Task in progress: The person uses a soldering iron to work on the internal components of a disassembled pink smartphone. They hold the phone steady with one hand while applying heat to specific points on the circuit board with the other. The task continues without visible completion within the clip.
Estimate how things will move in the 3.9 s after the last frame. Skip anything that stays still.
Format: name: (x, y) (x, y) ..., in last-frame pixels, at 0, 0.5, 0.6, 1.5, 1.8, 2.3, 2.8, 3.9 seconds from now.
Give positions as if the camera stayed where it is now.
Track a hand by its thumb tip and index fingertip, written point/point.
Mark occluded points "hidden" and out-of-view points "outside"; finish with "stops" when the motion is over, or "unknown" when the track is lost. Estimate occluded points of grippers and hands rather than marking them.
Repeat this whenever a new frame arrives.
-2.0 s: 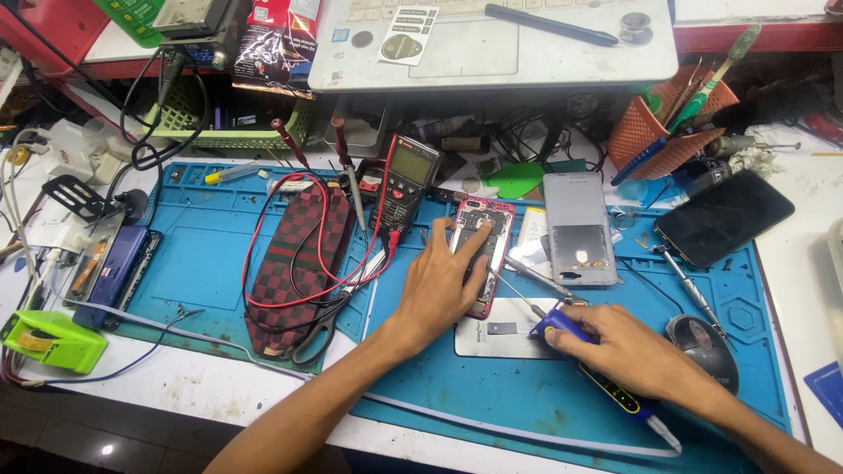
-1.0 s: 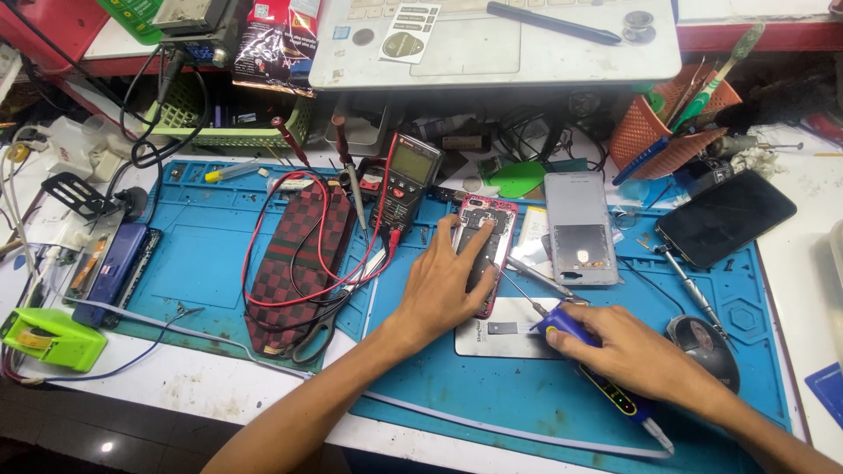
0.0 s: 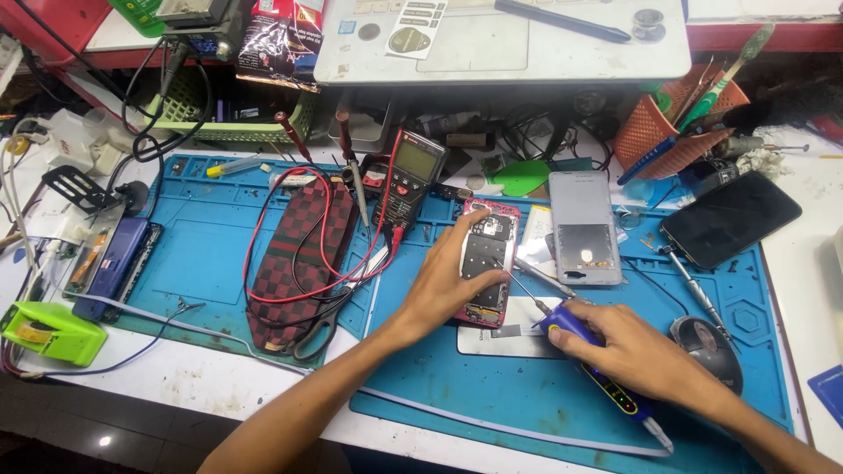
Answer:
disassembled pink smartphone: (486, 262) (493, 266) (494, 266) (494, 266) (496, 267) (496, 267) (486, 255) (467, 235)
left hand: (508, 276)/(489, 214) (501, 263)/(481, 201) (501, 262)/(481, 200) (501, 261)/(481, 205) (500, 262)/(483, 208) (500, 262)/(483, 209) (489, 249)/(481, 227) (479, 238)/(469, 196)
right hand: (551, 334)/(561, 302) (550, 333)/(561, 303) (550, 334)/(562, 301) (551, 330)/(565, 301) (552, 330)/(566, 303) (553, 329)/(566, 300) (558, 316)/(548, 317) (555, 320)/(553, 298)

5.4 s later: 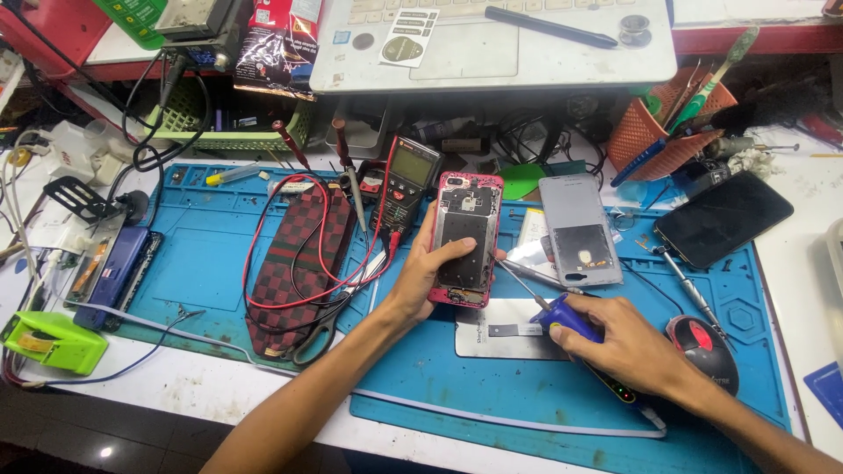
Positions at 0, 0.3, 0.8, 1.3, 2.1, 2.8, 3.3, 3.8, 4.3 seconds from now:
right hand: (547, 330)/(549, 335) (549, 330)/(549, 318) (549, 332)/(549, 317) (549, 334)/(553, 313) (553, 333)/(564, 302) (550, 322)/(558, 337) (546, 326)/(546, 323) (546, 345)/(553, 312) (546, 345)/(555, 309)

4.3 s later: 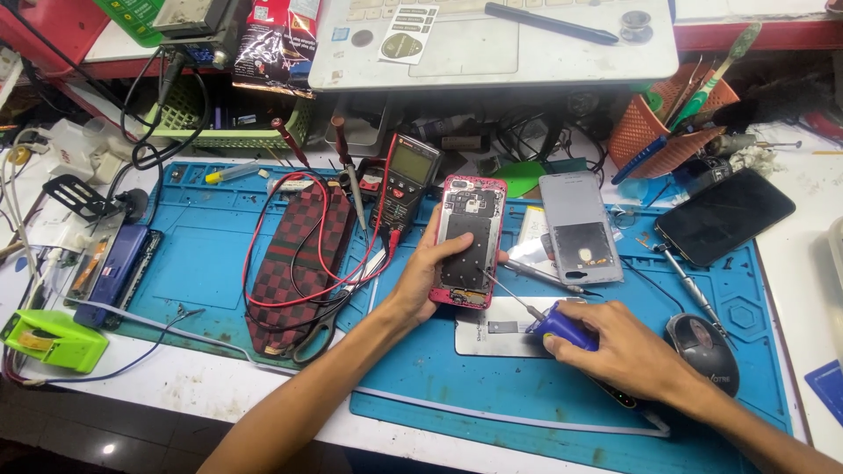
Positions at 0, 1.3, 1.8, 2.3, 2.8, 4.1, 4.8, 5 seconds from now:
left hand: (473, 236)/(469, 199) (469, 231)/(473, 200) (484, 249)/(478, 208) (485, 247)/(472, 207) (476, 251)/(475, 208) (473, 249)/(475, 208) (471, 239)/(474, 203) (470, 237)/(477, 207)
right hand: (546, 343)/(556, 307) (543, 334)/(545, 332) (548, 326)/(546, 327) (548, 323)/(547, 320) (548, 325)/(550, 331) (549, 323)/(551, 329) (550, 324)/(552, 304) (550, 322)/(551, 331)

